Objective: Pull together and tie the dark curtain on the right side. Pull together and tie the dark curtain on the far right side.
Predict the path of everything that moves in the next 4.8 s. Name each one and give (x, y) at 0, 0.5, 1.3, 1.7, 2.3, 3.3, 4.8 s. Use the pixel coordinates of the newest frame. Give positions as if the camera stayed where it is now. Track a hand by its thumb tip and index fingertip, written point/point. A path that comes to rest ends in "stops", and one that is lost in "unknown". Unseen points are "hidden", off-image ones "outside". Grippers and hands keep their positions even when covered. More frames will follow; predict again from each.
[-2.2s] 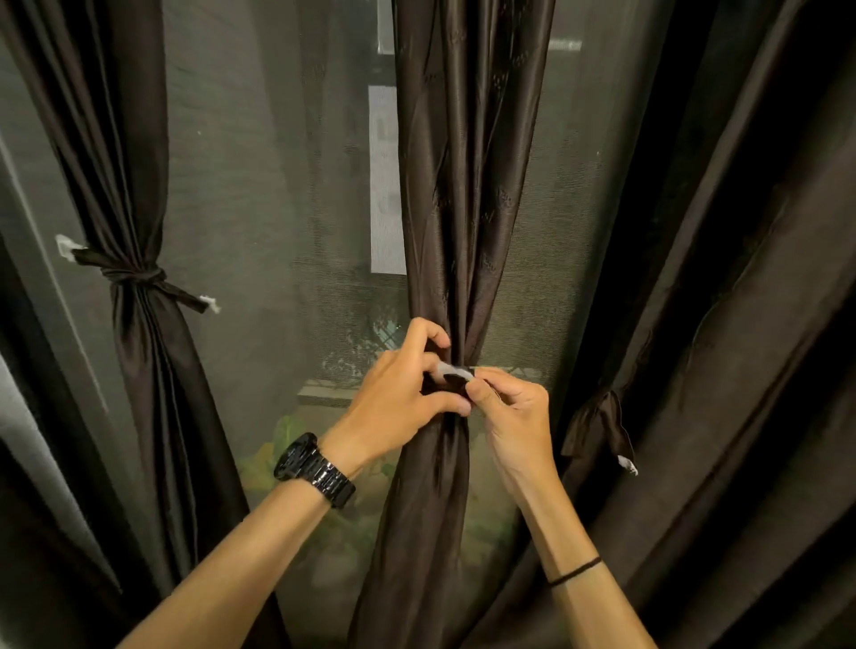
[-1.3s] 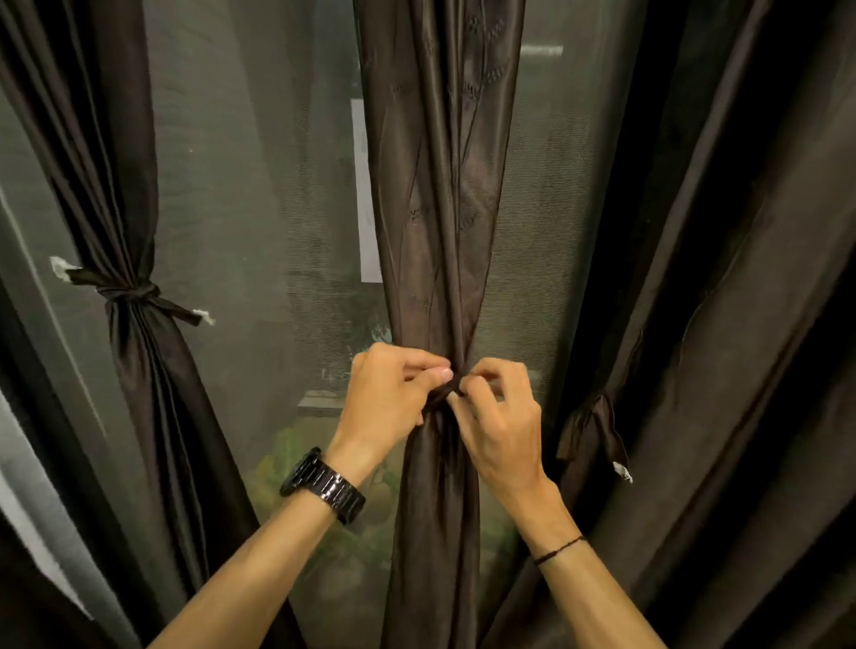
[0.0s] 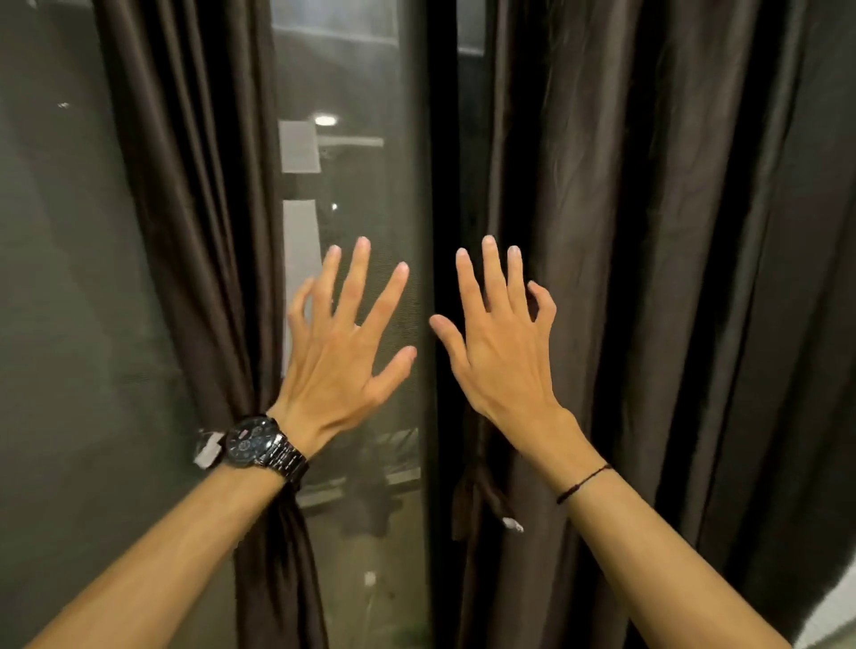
dark brown curtain: (622, 308) (622, 308) (716, 151) (671, 132) (694, 160) (557, 94) (533, 221)
left hand: (409, 346)/(395, 269) (566, 211)/(549, 152) (570, 125)/(555, 138) (486, 121)/(480, 133) (565, 90)/(530, 101) (444, 99)/(442, 119) (477, 210)/(445, 255)
right hand: (442, 316)/(471, 257) (577, 243)/(597, 185) (688, 166)/(718, 143) (506, 160)/(495, 168) (649, 121)/(680, 103) (484, 148)/(471, 148) (541, 230)/(525, 253)

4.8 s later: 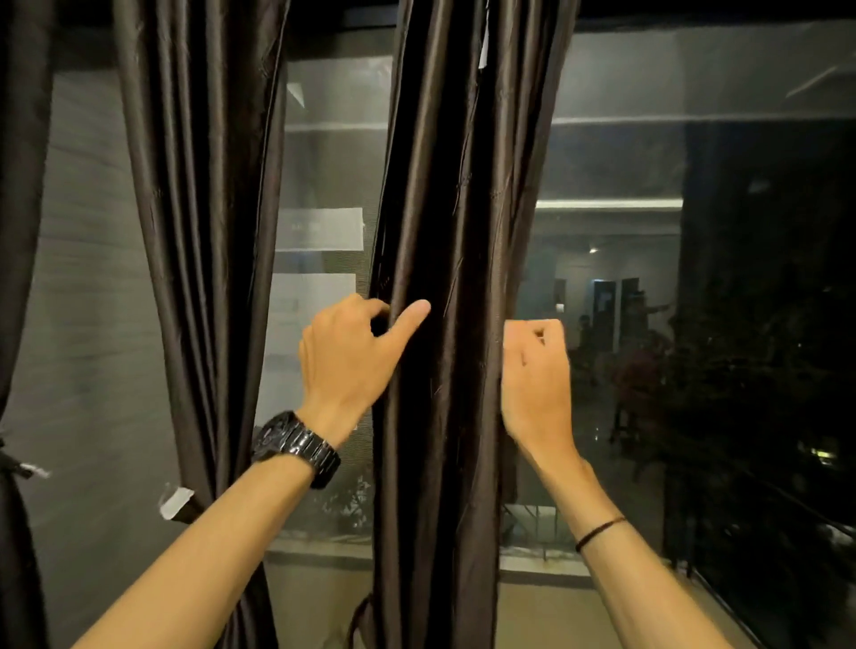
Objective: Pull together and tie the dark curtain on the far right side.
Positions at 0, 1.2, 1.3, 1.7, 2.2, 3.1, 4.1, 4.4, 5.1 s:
dark brown curtain: (448, 321) (474, 422) (473, 425) (482, 451) (477, 459) (476, 459) (494, 474) (487, 488) (501, 512)
left hand: (419, 302)/(374, 347) (469, 496)/(439, 496) (460, 514)/(439, 520) (452, 603)/(467, 546) (400, 604)/(418, 594) (507, 632)/(497, 597) (494, 616)/(479, 602) (471, 610)/(465, 566) outside/(505, 628)
right hand: (509, 326)/(493, 350) (484, 530)/(499, 463) (445, 574)/(480, 493) (470, 643)/(486, 541) outside/(485, 567) outside/(458, 613) outside (489, 648)/(483, 641) (509, 599)/(500, 572)

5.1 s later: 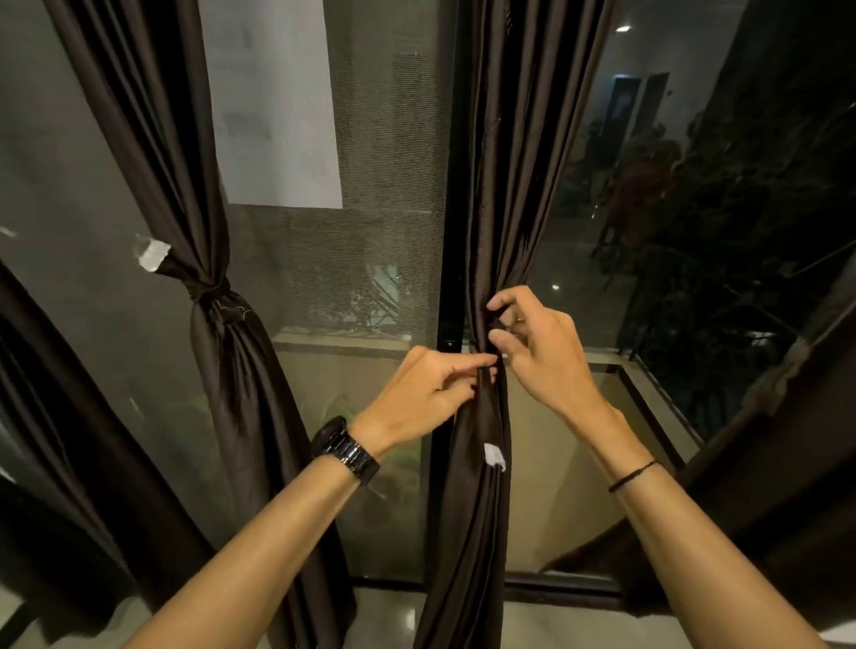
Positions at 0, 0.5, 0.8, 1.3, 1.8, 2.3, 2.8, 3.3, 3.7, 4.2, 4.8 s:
dark brown curtain: (499, 261) (506, 275) (503, 276) (484, 282) (485, 276) (487, 281) (487, 275) (485, 271) (486, 262) (510, 278) (505, 226)
left hand: (468, 378)/(493, 353) (508, 357)/(488, 362) (494, 364)/(505, 361) (475, 370)/(488, 367) (490, 377)/(489, 349) (487, 391)/(465, 352) (471, 395)/(441, 348) (456, 386)/(442, 349) (465, 382)/(456, 353) (476, 371)/(486, 338) (549, 349)/(576, 302)
right hand: (498, 332)/(493, 310) (511, 350)/(525, 337) (528, 372)/(524, 369) (505, 383)/(498, 382) (493, 411)/(498, 390) (490, 356)/(491, 341) (487, 390)/(482, 346) (484, 398)/(485, 374) (475, 404)/(494, 389) (531, 380)/(537, 384) (605, 347)/(636, 286)

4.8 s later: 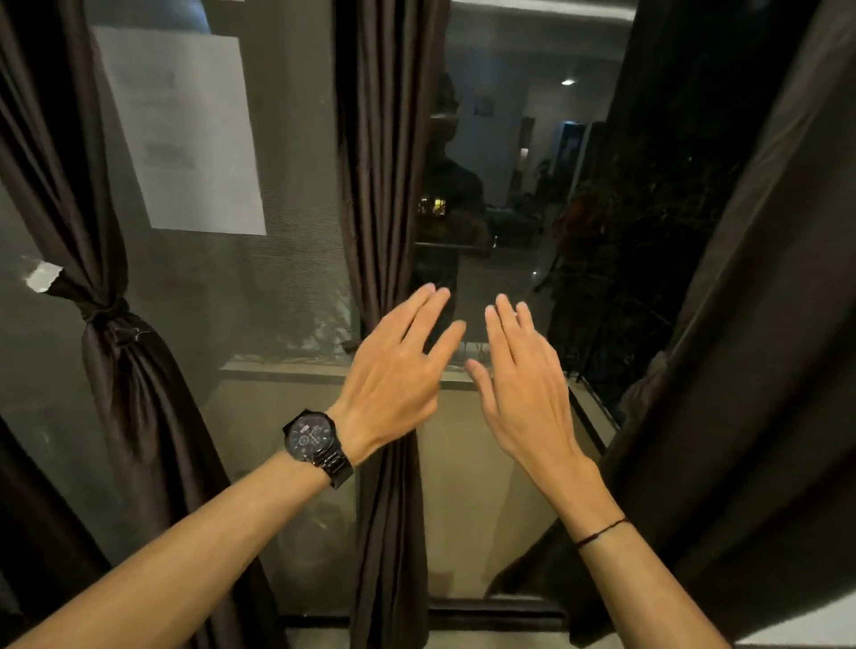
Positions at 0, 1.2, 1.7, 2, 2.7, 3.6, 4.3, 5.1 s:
dark brown curtain: (756, 361) (756, 361) (756, 361) (756, 361) outside outside (835, 85) (720, 267)
left hand: (424, 363)/(447, 321) outside outside outside (852, 92)/outside outside (822, 75)/outside (778, 283)/(742, 261)
right hand: (473, 360)/(496, 307) outside outside outside outside outside outside (814, 292)/(815, 248)

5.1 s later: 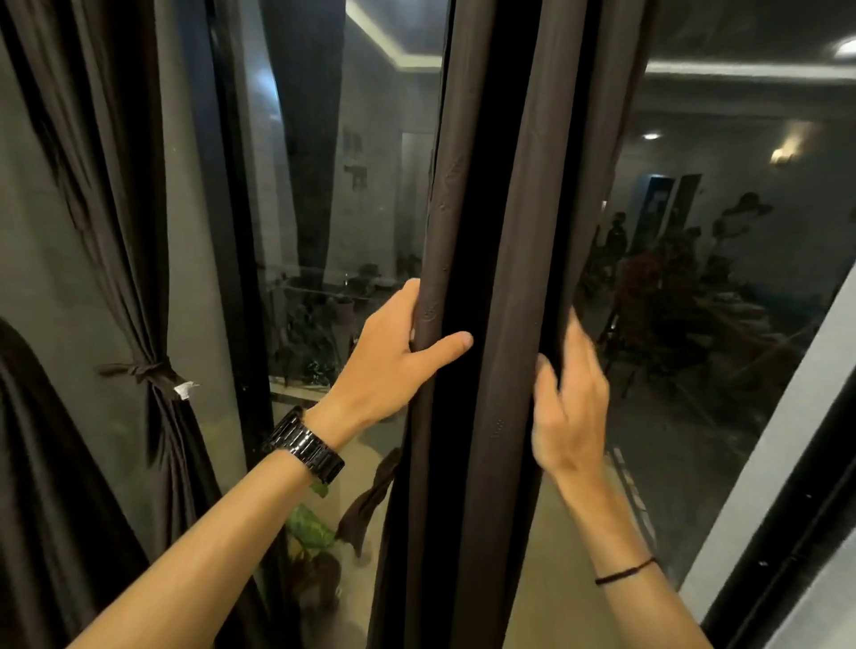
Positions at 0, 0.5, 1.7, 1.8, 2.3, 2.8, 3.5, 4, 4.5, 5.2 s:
dark brown curtain: (495, 314) (470, 360) (466, 366) (470, 367) (477, 372) (507, 381) (516, 386) (543, 377) (530, 375) (528, 384)
left hand: (470, 333)/(451, 305) (416, 417)/(442, 410) (466, 466)/(415, 403) (481, 477)/(443, 411) (477, 459)/(470, 453) (497, 465)/(497, 446) (506, 450)/(476, 456) (502, 510)/(500, 488) (495, 485)/(502, 486) (509, 508)/(516, 497)
right hand: (539, 350)/(563, 298) (400, 471)/(468, 392) (433, 501)/(433, 476) (426, 507)/(423, 469) (511, 510)/(480, 486) (510, 464)/(501, 448) (511, 486)/(525, 502) (499, 461)/(531, 472) (529, 471)/(503, 463) (520, 488)/(512, 479)

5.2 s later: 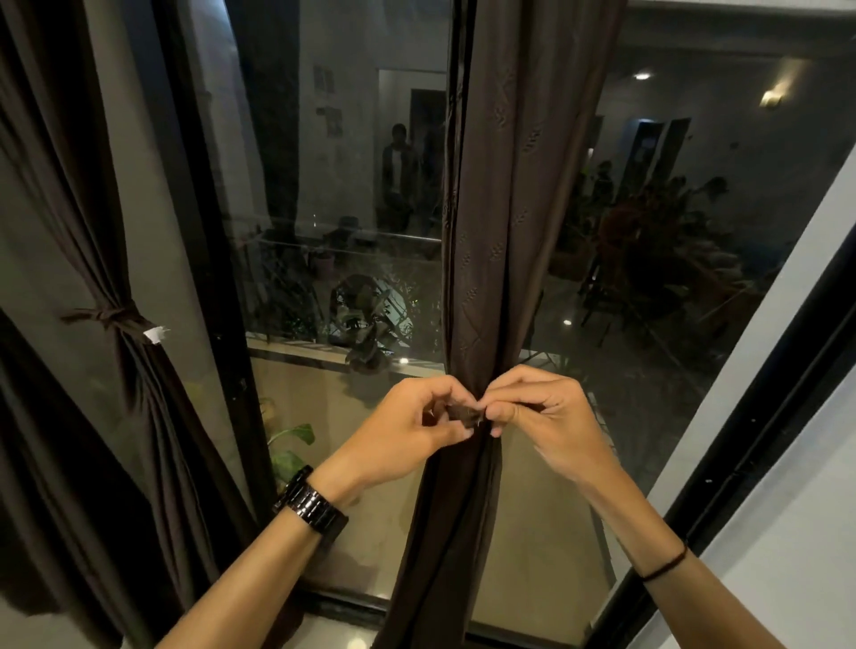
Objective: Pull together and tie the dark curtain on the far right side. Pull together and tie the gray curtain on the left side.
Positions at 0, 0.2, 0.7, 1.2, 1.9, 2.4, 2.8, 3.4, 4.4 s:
dark brown curtain: (490, 308) (490, 302) (484, 285) (466, 301) (501, 254) hidden hidden hidden hidden
left hand: (473, 427)/(478, 416) (463, 417)/(476, 406) (469, 369)/(468, 366) (413, 349)/(415, 339) (673, 313)/(665, 227) outside unknown
right hand: (480, 404)/(473, 398) (471, 435)/(466, 427) (483, 376)/(500, 381) (507, 406)/(524, 413) (707, 331)/(781, 261) unknown

